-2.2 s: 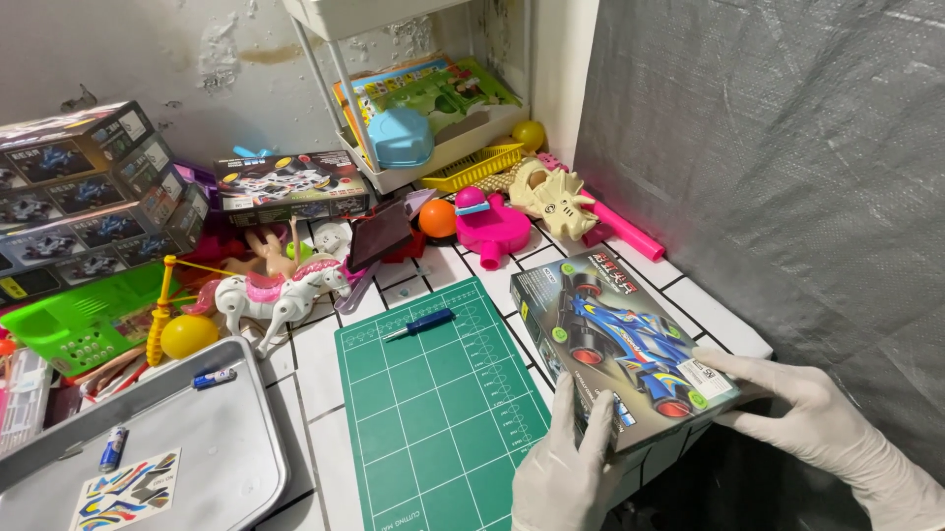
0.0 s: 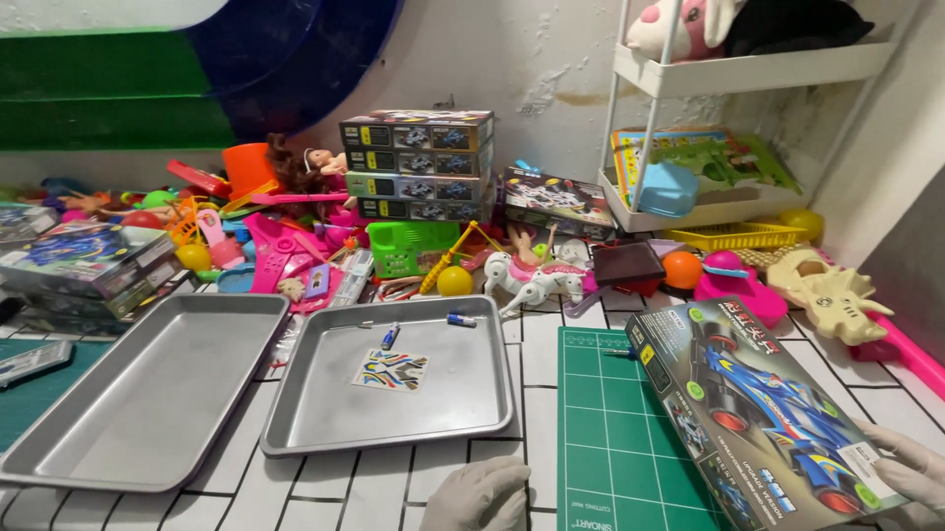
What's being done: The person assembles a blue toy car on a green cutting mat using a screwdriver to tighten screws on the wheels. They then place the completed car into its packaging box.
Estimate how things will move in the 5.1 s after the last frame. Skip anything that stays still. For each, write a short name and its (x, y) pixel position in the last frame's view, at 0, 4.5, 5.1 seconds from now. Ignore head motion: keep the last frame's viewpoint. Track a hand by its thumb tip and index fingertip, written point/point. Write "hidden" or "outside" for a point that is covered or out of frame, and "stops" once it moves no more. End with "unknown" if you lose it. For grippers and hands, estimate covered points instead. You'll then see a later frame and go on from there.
toy car packaging box: (760, 410) (750, 467) (745, 466)
sticker sheet: (390, 370) (580, 478) (594, 482)
left hand: (521, 500)/(527, 475) (546, 455)/(565, 427) (662, 390)/(621, 393)
right hand: (872, 465)/(845, 423) (870, 514)/(836, 469) (864, 520)/(839, 530)

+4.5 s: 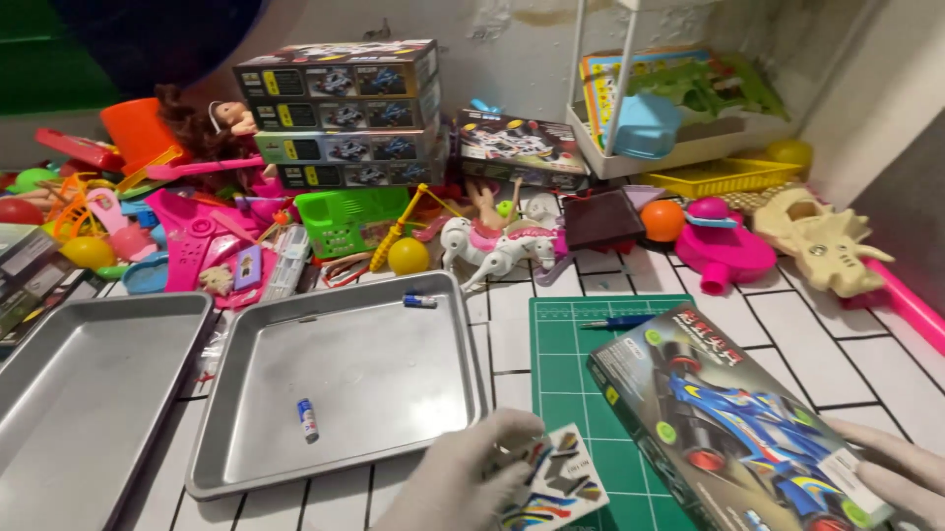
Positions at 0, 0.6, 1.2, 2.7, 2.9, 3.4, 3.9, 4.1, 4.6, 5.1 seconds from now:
toy car packaging box: (731, 428) (732, 444) (721, 439) (685, 437) (682, 436) (686, 438) (695, 435) (694, 435) (699, 437) (707, 432)
left hand: (515, 465)/(535, 429) (643, 373)/(597, 370) (621, 356)/(587, 345) (635, 351)/(593, 362) (645, 351)/(598, 366) (639, 357)/(598, 362) (655, 346)/(620, 356) (644, 337)/(603, 348) (643, 331)/(602, 353) (648, 301)/(582, 324)
right hand: (855, 472)/(819, 425) (858, 494)/(828, 500) (830, 472)/(811, 496) (789, 455)/(801, 478) (789, 456)/(792, 481) (795, 442)/(801, 468) (794, 440)/(806, 468) (800, 443)/(800, 473) (814, 444)/(806, 468) (816, 436)/(847, 472)

